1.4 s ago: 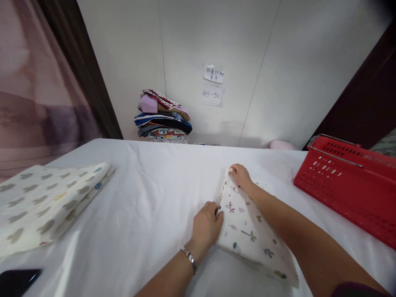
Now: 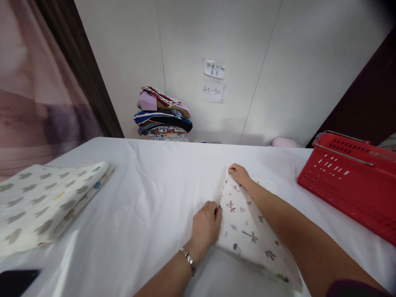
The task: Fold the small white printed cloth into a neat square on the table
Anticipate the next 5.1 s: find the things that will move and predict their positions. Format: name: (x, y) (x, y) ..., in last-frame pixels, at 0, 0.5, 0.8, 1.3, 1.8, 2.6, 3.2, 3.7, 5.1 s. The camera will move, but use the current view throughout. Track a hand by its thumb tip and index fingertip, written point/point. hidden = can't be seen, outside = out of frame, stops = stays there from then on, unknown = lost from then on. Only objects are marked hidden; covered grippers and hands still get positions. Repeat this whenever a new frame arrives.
right hand: (230, 170)/(229, 171) (227, 176)/(225, 170) (225, 177)/(223, 173) (220, 183)/(221, 178) (215, 193)/(216, 184) (219, 182)/(223, 173) (226, 176)/(226, 170) (233, 173)/(230, 171) (226, 177)/(226, 171)

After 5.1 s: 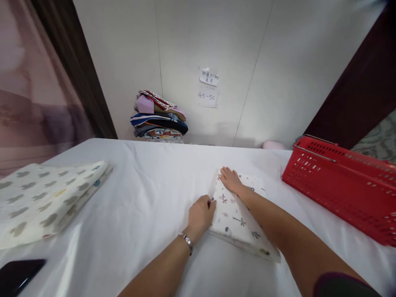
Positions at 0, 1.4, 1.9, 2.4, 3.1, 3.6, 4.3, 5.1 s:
small white printed cloth: (243, 208) (246, 205) (242, 206) (242, 206) (245, 207) (247, 206) (247, 205) (218, 194)
left hand: (214, 202)/(211, 208) (227, 218)/(224, 220) (228, 220)/(225, 221) (228, 220)/(224, 221) (228, 218)/(225, 219) (226, 214)/(221, 216) (222, 183)/(211, 179) (193, 186)/(181, 184)
right hand: (220, 175)/(220, 170) (256, 191)/(255, 179) (219, 193)/(217, 186) (212, 190)/(212, 180) (231, 224)/(225, 207) (268, 244)/(261, 221) (275, 219)/(276, 206) (245, 186)/(244, 176)

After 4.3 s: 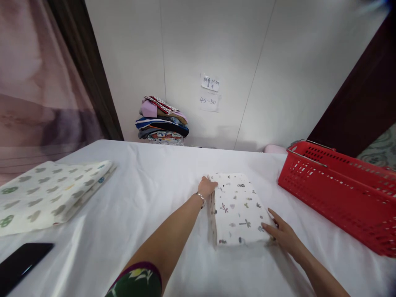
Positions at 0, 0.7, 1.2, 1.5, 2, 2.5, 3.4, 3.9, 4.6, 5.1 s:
small white printed cloth: (239, 206) (212, 195) (213, 193) (212, 192) (212, 192) (211, 192) (211, 193) (214, 192) (215, 192) (219, 197)
left hand: (217, 184)/(207, 180) (188, 186)/(177, 184) (181, 182)/(167, 182) (180, 182)/(170, 181) (178, 181)/(176, 187) (173, 188)/(175, 187) (171, 189)/(172, 188) (184, 179)/(184, 175) (181, 186)/(183, 183) (203, 199)/(201, 192)
right hand: (264, 221)/(268, 209) (239, 188)/(239, 178) (233, 216)/(228, 202) (223, 235)/(214, 220) (225, 230)/(214, 222) (223, 231)/(214, 221) (224, 229)/(214, 220) (224, 230)/(213, 220) (231, 227)/(218, 220) (243, 224)/(235, 209)

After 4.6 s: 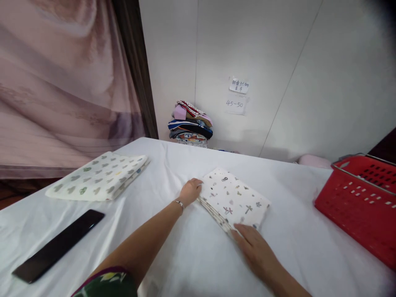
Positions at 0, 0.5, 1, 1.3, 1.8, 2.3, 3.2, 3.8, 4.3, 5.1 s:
small white printed cloth: (233, 200) (237, 206) (235, 206) (236, 209) (237, 208) stops
left hand: (200, 187)/(203, 184) (219, 204)/(218, 197) (215, 197)/(215, 192) (209, 182)/(207, 182) (213, 180)/(208, 183) (211, 175)/(208, 181) (213, 176)/(214, 176) (204, 199)/(208, 187) (198, 213)/(207, 206) (219, 216)/(221, 207)
right hand: (247, 242)/(233, 231) (262, 244)/(253, 223) (258, 232)/(254, 212) (259, 202)/(262, 194) (257, 206)/(258, 197) stops

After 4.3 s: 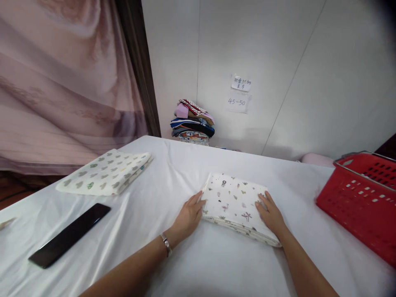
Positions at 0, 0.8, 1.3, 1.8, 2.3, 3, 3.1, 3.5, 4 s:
left hand: (200, 208)/(208, 201) (220, 211)/(221, 202) (204, 203)/(207, 202) (210, 189)/(205, 191) (209, 185)/(204, 188) (210, 181)/(207, 186) (210, 181)/(206, 186) (216, 182)/(214, 174) (214, 183)/(214, 177)

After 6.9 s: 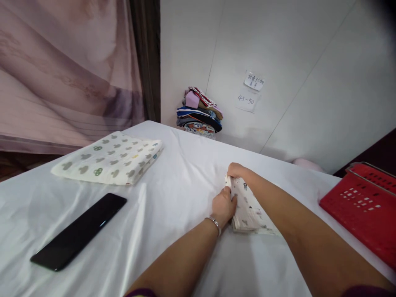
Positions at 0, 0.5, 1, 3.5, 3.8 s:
left hand: (234, 197)/(231, 194) (234, 197)/(230, 189) (234, 197)/(231, 185) stops

